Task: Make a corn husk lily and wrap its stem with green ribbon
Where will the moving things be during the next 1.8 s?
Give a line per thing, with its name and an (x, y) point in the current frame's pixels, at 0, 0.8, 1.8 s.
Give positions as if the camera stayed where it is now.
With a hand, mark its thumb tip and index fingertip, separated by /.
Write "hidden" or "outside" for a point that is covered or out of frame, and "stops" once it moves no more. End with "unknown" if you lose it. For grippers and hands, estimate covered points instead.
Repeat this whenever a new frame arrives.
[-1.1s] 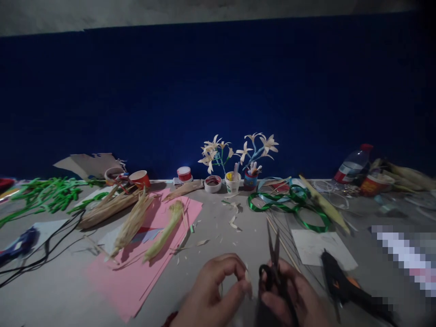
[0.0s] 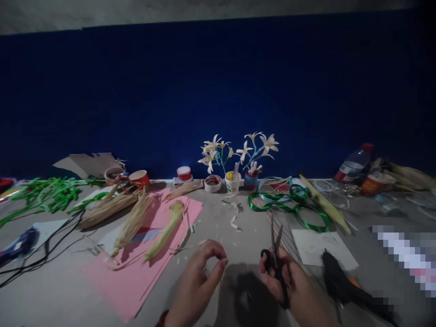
black-handled scissors: (276, 262) (263, 271) (285, 262)
left hand: (224, 261)/(226, 267) (227, 268)/(230, 276) (239, 269)/(240, 247)
right hand: (260, 272)/(267, 264) (249, 286)/(258, 277) (266, 273)/(267, 262)

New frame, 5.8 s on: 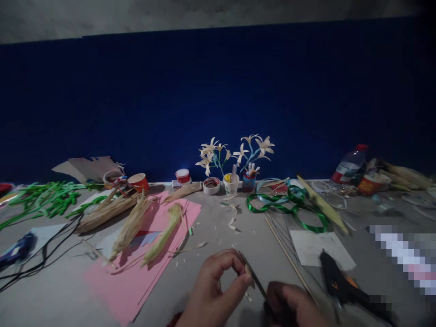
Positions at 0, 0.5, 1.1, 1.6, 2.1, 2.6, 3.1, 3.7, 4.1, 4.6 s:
black-handled scissors: hidden hidden (265, 282) (261, 274) (264, 275) (269, 282) stops
small corn husk sliver: (247, 272) (247, 274) (247, 272) (247, 269) (245, 268) (250, 268) (255, 272) (259, 272) (259, 270) (263, 271)
left hand: (250, 274)/(242, 284) (250, 276)/(243, 287) (248, 275)/(240, 284) (252, 270)/(243, 285) (245, 267)/(240, 276) (248, 269)/(244, 279) (247, 275)/(252, 283) (231, 267)/(235, 272) (249, 275)/(255, 283) (251, 274)/(258, 278)

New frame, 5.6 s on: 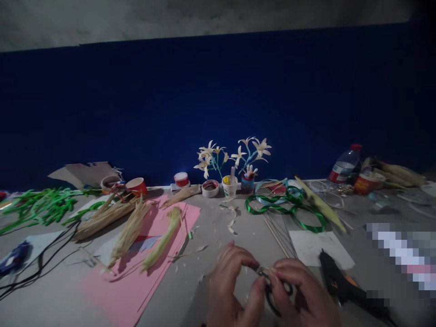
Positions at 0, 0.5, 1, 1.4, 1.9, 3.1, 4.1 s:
small corn husk sliver: (265, 272) (262, 272) (259, 276) (261, 274) (264, 271) (253, 273) (258, 271)
left hand: (252, 275)/(257, 275) (251, 271)/(262, 285) (249, 279)/(256, 290) (250, 279)/(257, 290) (246, 281)/(253, 291) (245, 279)/(251, 290) (243, 269)/(256, 276)
right hand: (276, 276)/(273, 280) (273, 276)/(266, 278) (283, 270)/(277, 269) (277, 270)/(271, 275) (280, 268)/(276, 276) (287, 268)/(282, 271) (279, 274)/(273, 282)

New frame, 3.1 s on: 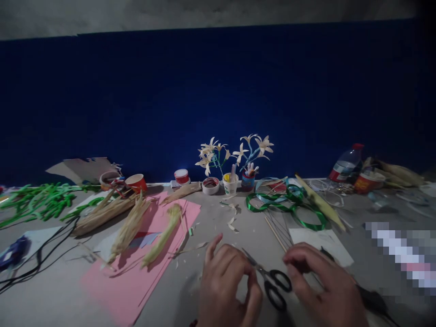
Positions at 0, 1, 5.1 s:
small corn husk sliver: (255, 270) (260, 268) (219, 296)
left hand: (246, 276)/(253, 286) (245, 266)/(258, 273) (175, 228)/(176, 233)
right hand: (288, 265)/(283, 267) (280, 271)/(275, 279) unknown

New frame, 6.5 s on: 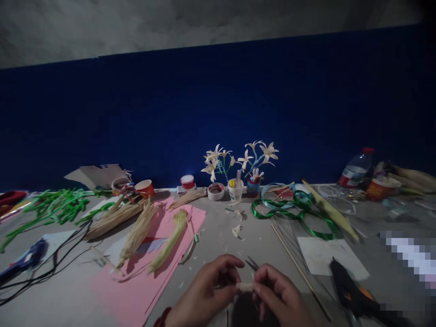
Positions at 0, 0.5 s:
left hand: (241, 290)/(244, 271) (232, 281)/(237, 260)

